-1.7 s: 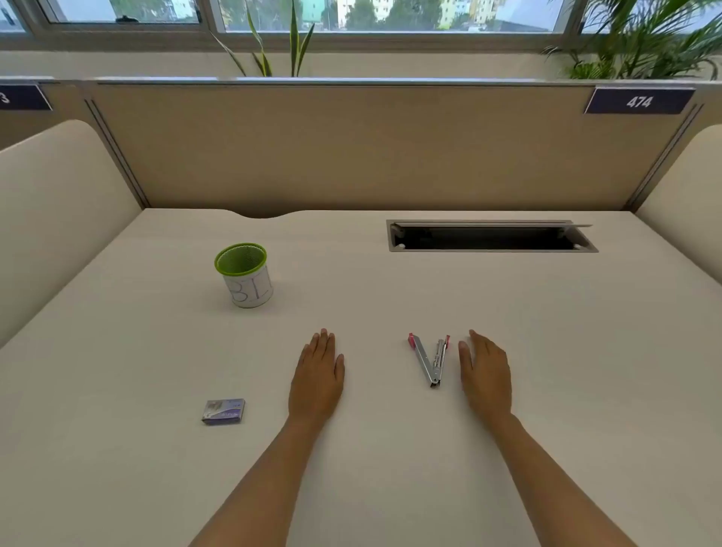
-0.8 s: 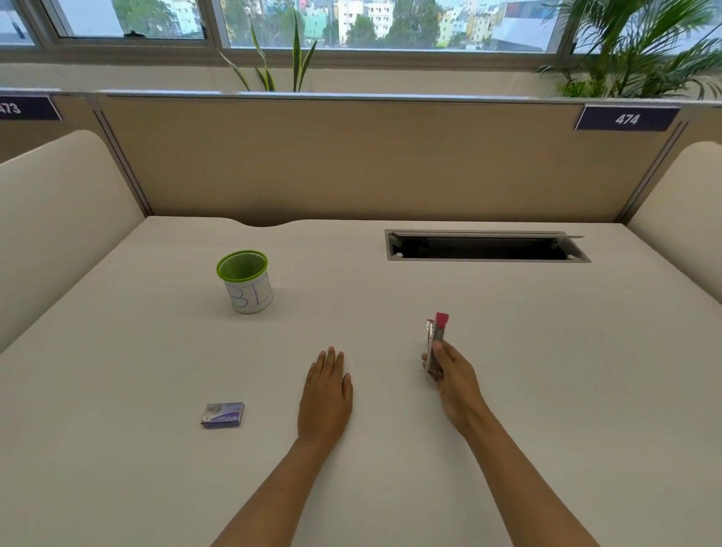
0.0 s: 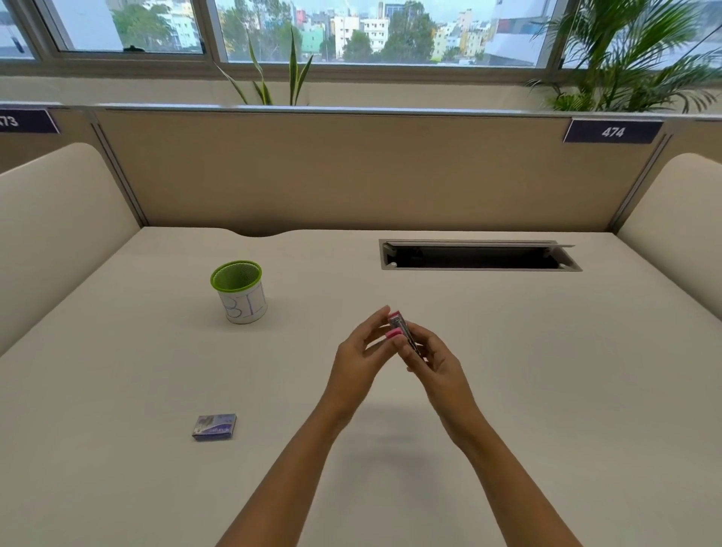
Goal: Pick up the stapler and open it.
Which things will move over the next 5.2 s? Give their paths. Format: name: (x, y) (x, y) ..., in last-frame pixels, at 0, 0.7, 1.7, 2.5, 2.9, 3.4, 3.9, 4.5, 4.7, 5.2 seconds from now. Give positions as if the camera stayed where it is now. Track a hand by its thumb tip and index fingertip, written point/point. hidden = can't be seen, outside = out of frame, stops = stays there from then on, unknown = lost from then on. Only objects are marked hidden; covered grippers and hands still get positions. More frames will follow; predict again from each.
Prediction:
silver stapler with pink tips: (406, 336) (405, 340) (400, 340) (384, 347) (387, 351) (388, 351) (377, 346) (387, 357) (389, 365) (396, 359)
left hand: (401, 335)/(392, 304) (389, 338)/(391, 315) (381, 338)/(385, 318) (368, 324)/(389, 307) (383, 325)/(406, 312) (373, 323)/(397, 313) (362, 316)/(387, 298) (379, 324)/(400, 313) (378, 325)/(401, 315) (388, 328)/(405, 308)
right hand: (402, 341)/(399, 318) (392, 345)/(396, 324) (388, 346)/(392, 323) (381, 340)/(389, 323) (386, 341)/(390, 331) (375, 345)/(382, 331) (366, 351)/(376, 333) (382, 335)/(382, 333) (378, 335)/(378, 335) (386, 324)/(382, 347)

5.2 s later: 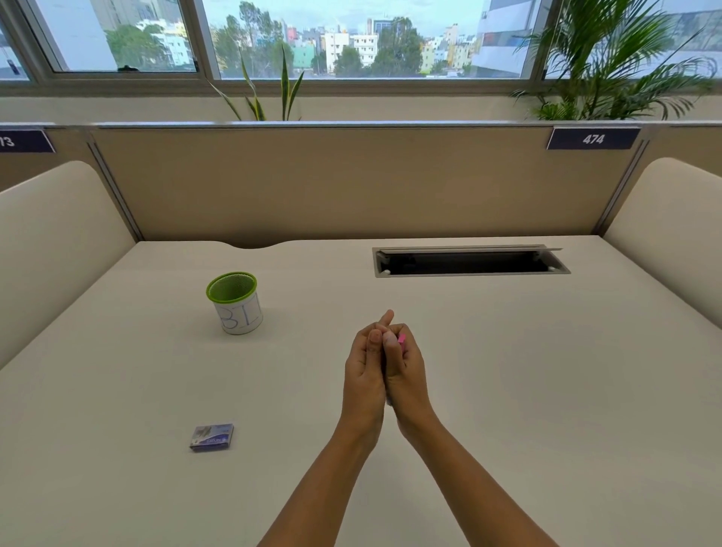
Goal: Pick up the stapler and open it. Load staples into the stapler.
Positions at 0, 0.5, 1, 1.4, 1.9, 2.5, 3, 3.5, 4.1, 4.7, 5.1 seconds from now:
silver stapler with pink tips: (389, 363) (398, 359) (398, 358) (407, 383) (389, 383) (394, 381) (393, 386) (393, 380) (395, 382) (380, 379) (376, 379)
left hand: (380, 332)/(396, 313) (382, 336)/(401, 325) (338, 359)/(337, 343) (385, 356)/(403, 378) (389, 354)/(408, 375) (392, 352)/(414, 360) (391, 358)/(414, 365) (391, 351)/(412, 355) (395, 353)/(414, 360) (379, 341)/(402, 356) (380, 346)/(397, 353)
right hand: (379, 329)/(376, 352) (381, 341)/(374, 346) (462, 305)/(431, 320) (445, 298)/(418, 328) (412, 310)/(384, 313) (391, 319)/(375, 321) (394, 324)/(378, 320) (393, 315)/(373, 316) (395, 317)/(377, 309) (384, 330)/(393, 308) (387, 323)/(392, 310)

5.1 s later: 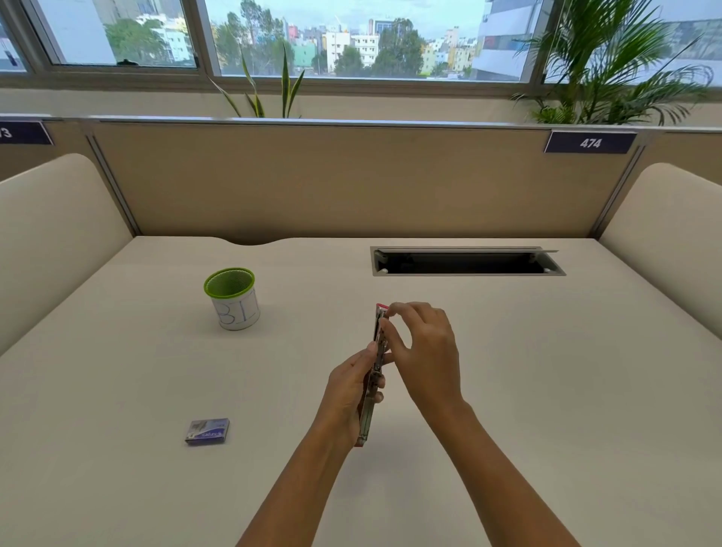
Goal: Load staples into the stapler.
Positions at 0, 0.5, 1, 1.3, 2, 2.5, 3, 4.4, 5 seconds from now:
silver stapler with pink tips: (372, 376) (376, 379) (372, 374) (364, 386) (360, 393) (358, 405) (365, 357) (350, 412) (354, 391)
left hand: (376, 343)/(393, 350) (383, 344)/(400, 353) (371, 333)/(403, 346) (375, 322)/(391, 351) (360, 342)/(370, 363) (366, 346)/(378, 365) (366, 347)/(372, 372) (359, 356)/(372, 372) (369, 344)/(385, 348)
right hand: (384, 320)/(389, 308) (388, 317)/(389, 311) (392, 306)/(384, 298) (381, 316)/(372, 309) (369, 325)/(362, 317) (377, 334)/(369, 325) (374, 348)/(368, 341) (354, 374)/(359, 371) (381, 361)/(373, 373)

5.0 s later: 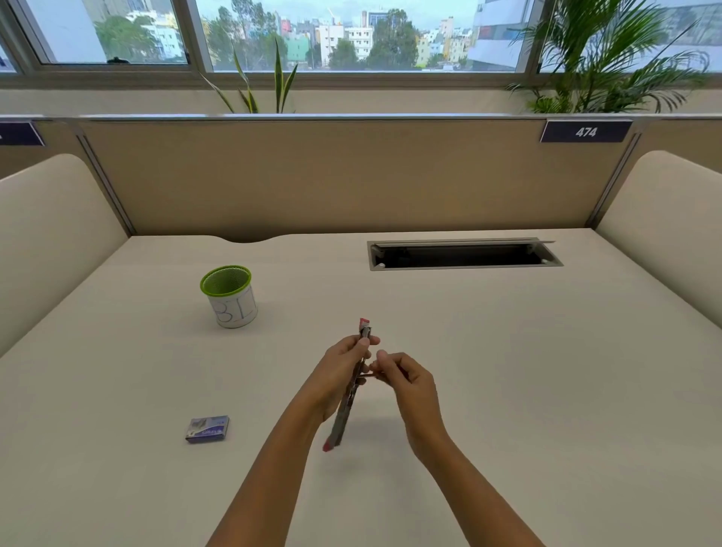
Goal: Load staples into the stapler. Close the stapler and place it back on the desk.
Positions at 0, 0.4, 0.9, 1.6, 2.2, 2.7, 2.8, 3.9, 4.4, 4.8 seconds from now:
silver stapler with pink tips: (352, 386) (381, 379) (355, 388) (359, 392) (359, 393) (345, 398) (341, 399) (306, 392) stops
left hand: (366, 339)/(382, 342) (388, 353)/(387, 342) (355, 338)/(365, 338) (356, 340)/(374, 339) (361, 343)/(375, 342) (356, 347)/(365, 345) (364, 360)/(362, 350) (334, 361)/(339, 360) (310, 330)/(314, 318) (307, 328)/(307, 310)
right hand: (379, 355)/(370, 367) (377, 367)/(365, 362) (387, 370)/(379, 355) (358, 363)/(357, 351) (368, 355)/(363, 348) (387, 359)/(380, 341) (391, 355)/(385, 340) (343, 318)/(335, 311) (279, 279)/(276, 275) (240, 271)/(234, 267)

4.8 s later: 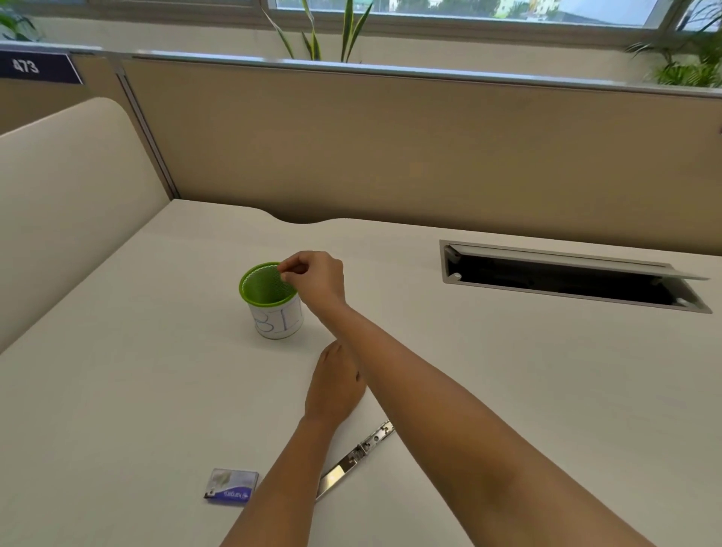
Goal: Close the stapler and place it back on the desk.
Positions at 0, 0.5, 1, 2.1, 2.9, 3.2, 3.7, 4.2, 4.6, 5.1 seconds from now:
small purple staple box: (231, 486) (231, 486) (231, 486) (406, 459) (417, 454) (416, 454) (417, 453) (412, 465) stops
left hand: (362, 357)/(363, 332) (362, 354)/(367, 335) (318, 405)/(325, 383) (414, 474)/(424, 425) (387, 461)/(416, 436) (419, 472)/(418, 430) (417, 472)/(417, 428) (438, 468)/(430, 432) stops
right hand: (288, 277)/(282, 271) (371, 293)/(371, 294) (482, 443)/(474, 432) (437, 440)/(412, 430) (443, 441)/(437, 429) (455, 442)/(438, 425) (469, 433)/(455, 419) (468, 437)/(461, 429) (437, 452)/(432, 440) (439, 446)/(437, 445)

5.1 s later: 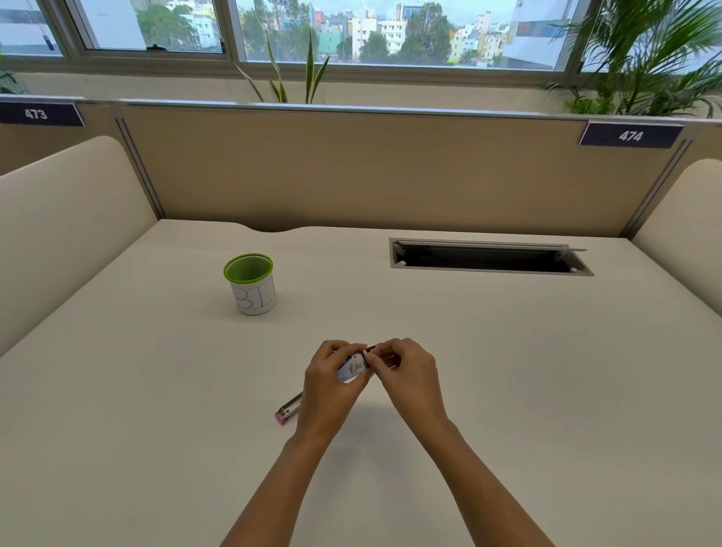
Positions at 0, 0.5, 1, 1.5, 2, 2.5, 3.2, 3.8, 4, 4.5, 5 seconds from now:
right hand: (372, 353)/(372, 353) (378, 347)/(379, 348) (377, 354)/(374, 357) (378, 351)/(376, 353) (390, 354)/(381, 351) (375, 355)/(376, 354) (392, 339)/(383, 332) (386, 338)/(377, 333) (384, 343)/(373, 338) stops

